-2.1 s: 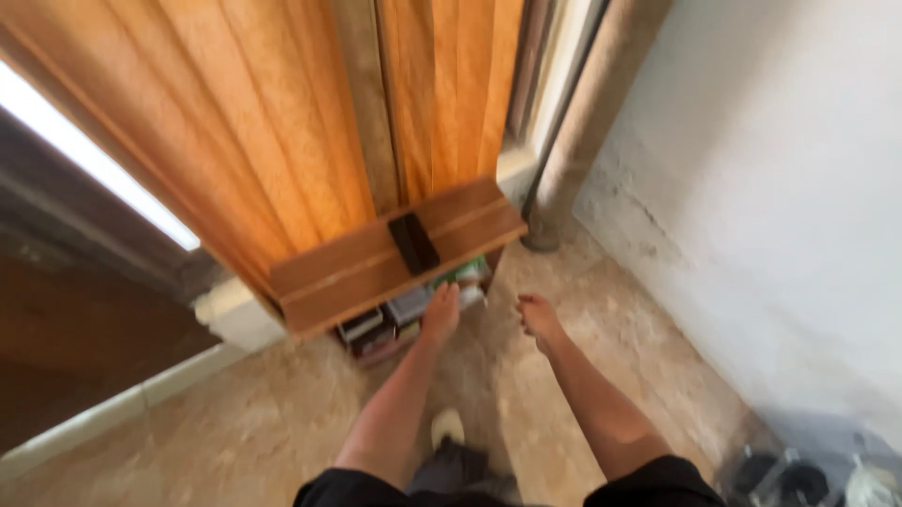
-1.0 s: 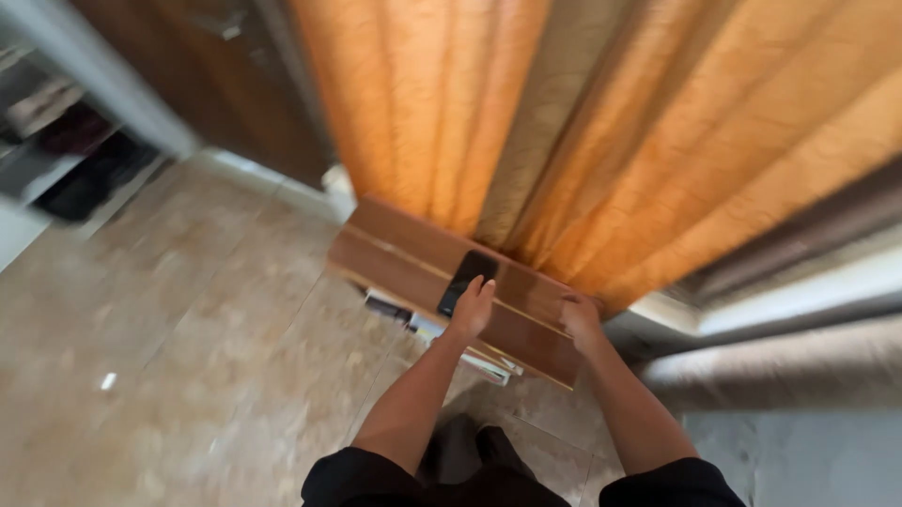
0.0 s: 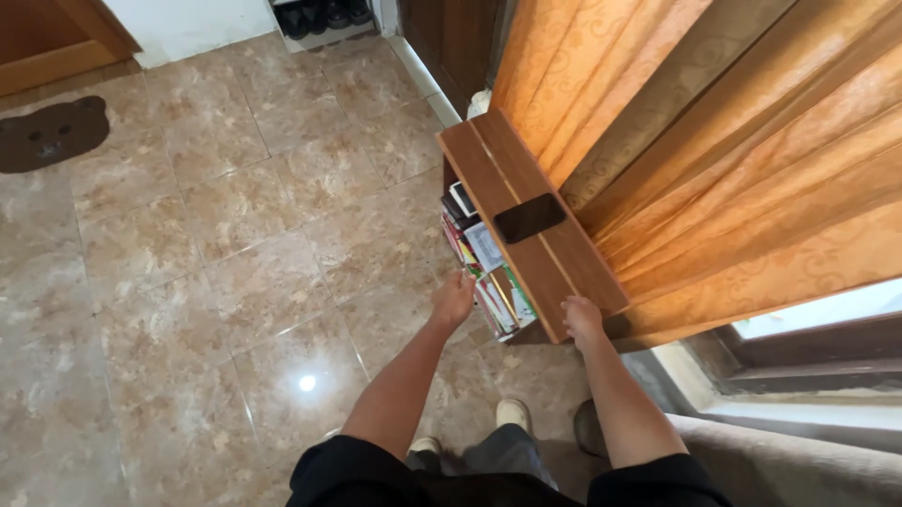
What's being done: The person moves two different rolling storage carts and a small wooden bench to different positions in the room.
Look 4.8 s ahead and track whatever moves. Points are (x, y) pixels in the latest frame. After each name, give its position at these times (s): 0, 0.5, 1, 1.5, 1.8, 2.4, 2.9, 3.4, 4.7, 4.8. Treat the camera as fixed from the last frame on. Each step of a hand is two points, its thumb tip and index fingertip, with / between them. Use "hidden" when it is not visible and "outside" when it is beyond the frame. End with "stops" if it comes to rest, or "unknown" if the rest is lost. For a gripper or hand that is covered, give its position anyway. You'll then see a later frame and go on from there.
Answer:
small wooden bench with bookshelves: (533, 245) (533, 245) (533, 245) (533, 245) (533, 245) (533, 245) (533, 245) (515, 241) (489, 229) (485, 226)
left hand: (472, 275)/(461, 271) (511, 237)/(495, 233) (394, 155)/(384, 152) (386, 95)/(382, 95) (424, 72)/(421, 74) (502, 85)/(507, 86) (504, 118)/(518, 119) (501, 137)/(521, 136) (466, 126)/(480, 132) (459, 124)/(474, 129)
right hand: (562, 302)/(564, 296) (567, 251)/(566, 245) (489, 177)/(487, 180) (465, 161)/(469, 163) (484, 144)/(489, 148) (517, 153)/(522, 160) (485, 182)/(497, 200) (473, 181)/(461, 210) (437, 180)/(434, 185) (433, 179)/(430, 185)

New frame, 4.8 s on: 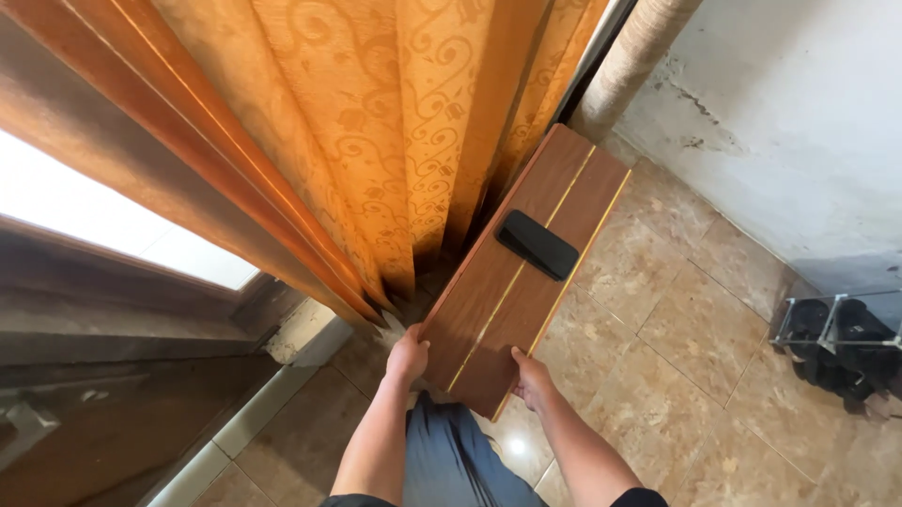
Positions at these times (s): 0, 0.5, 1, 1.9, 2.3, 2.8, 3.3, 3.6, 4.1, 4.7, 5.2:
small wooden bench with bookshelves: (521, 272) (527, 295) (526, 316) (511, 376) (511, 387) (509, 388) (505, 408) (498, 443) (485, 485) outside outside
left hand: (427, 342)/(418, 321) (448, 389)/(440, 371) (449, 423)/(442, 402) (420, 492)/(416, 470) outside/(417, 489) (429, 504)/(419, 497) outside outside outside outside outside
right hand: (514, 347)/(508, 351) (534, 377)/(529, 381) (538, 401)/(536, 406) (517, 481)/(521, 476) (520, 500)/(515, 498) outside/(518, 504) outside outside outside outside outside

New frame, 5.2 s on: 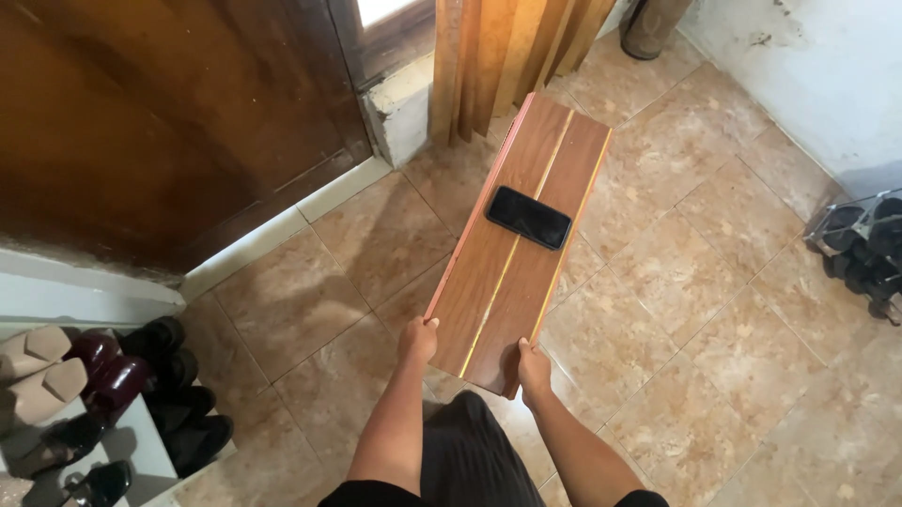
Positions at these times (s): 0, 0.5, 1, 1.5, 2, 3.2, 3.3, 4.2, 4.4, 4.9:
small wooden bench with bookshelves: (516, 246) (502, 277) (484, 318) (477, 360) (479, 391) (475, 407) (474, 410) (463, 429) (454, 443) (421, 487)
left hand: (435, 319)/(426, 322) (417, 351)/(411, 354) (397, 396)/(392, 395) (393, 450)/(387, 450) (403, 491)/(397, 488) (403, 478)/(395, 476) (405, 478)/(396, 479) (388, 490)/(384, 492) (379, 506)/outside outside
right hand: (523, 339)/(515, 344) (507, 374)/(497, 383) (488, 420)/(479, 430) (489, 466)/(481, 477) (509, 498)/outside (497, 486)/(527, 456) (496, 486)/(525, 457) outside/(510, 482) outside/(503, 496) outside

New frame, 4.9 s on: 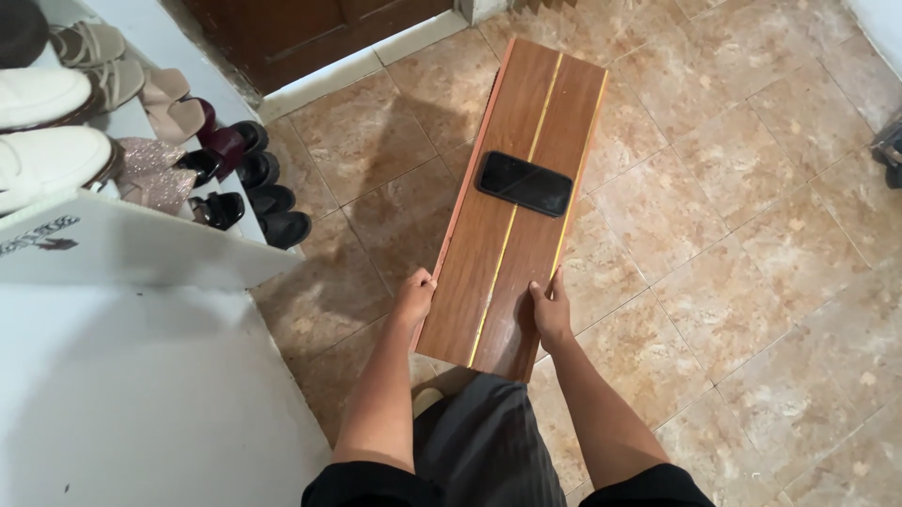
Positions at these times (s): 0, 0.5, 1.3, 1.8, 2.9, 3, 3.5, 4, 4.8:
small wooden bench with bookshelves: (514, 213) (479, 236) (437, 276) (404, 295) (385, 336) (383, 343) (373, 356) (359, 375) (333, 395)
left hand: (435, 281)/(432, 286) (406, 316)/(402, 322) (388, 381)/(387, 386) (371, 411)/(371, 419) (348, 463)/(348, 466) (347, 471)/(347, 474) (346, 485)/(346, 487) outside outside
right hand: (532, 283)/(558, 264) (505, 310)/(527, 286) (485, 347)/(502, 313) (455, 366)/(470, 330) (437, 409)/(447, 372) (435, 413)/(444, 376) (428, 425)/(438, 383) (419, 439)/(426, 396) (398, 451)/(398, 407)

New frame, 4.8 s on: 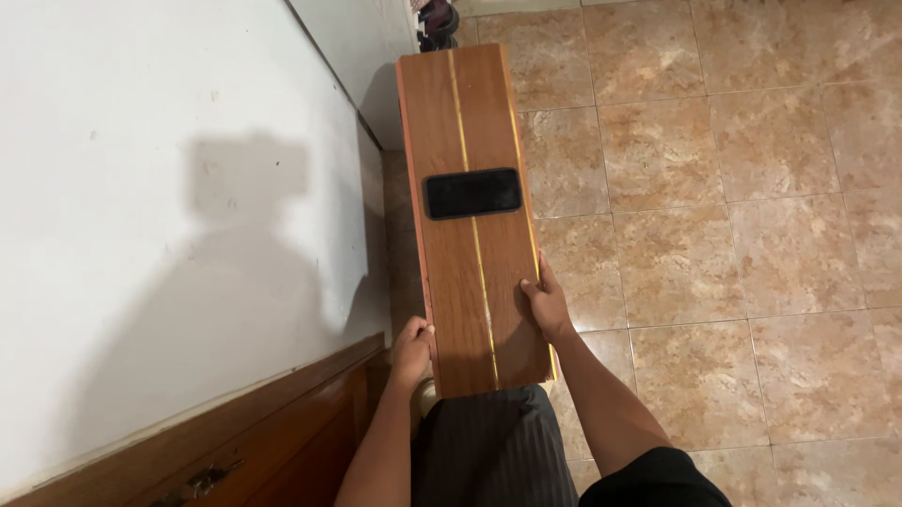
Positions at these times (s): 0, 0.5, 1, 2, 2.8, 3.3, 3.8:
small wooden bench with bookshelves: (476, 225) (455, 234) stops
left hand: (432, 326)/(432, 333) (391, 327)/(395, 333) (397, 325)/(395, 329) (575, 228)/(555, 214) (577, 148)/(560, 141) (540, 53)/(518, 57) (501, 32)/(480, 48)
right hand: (523, 284)/(536, 252) (489, 301)/(508, 271) (495, 302)/(517, 273) (668, 242)/(676, 217) (666, 145)/(657, 130) (625, 7)/(607, 2) outside

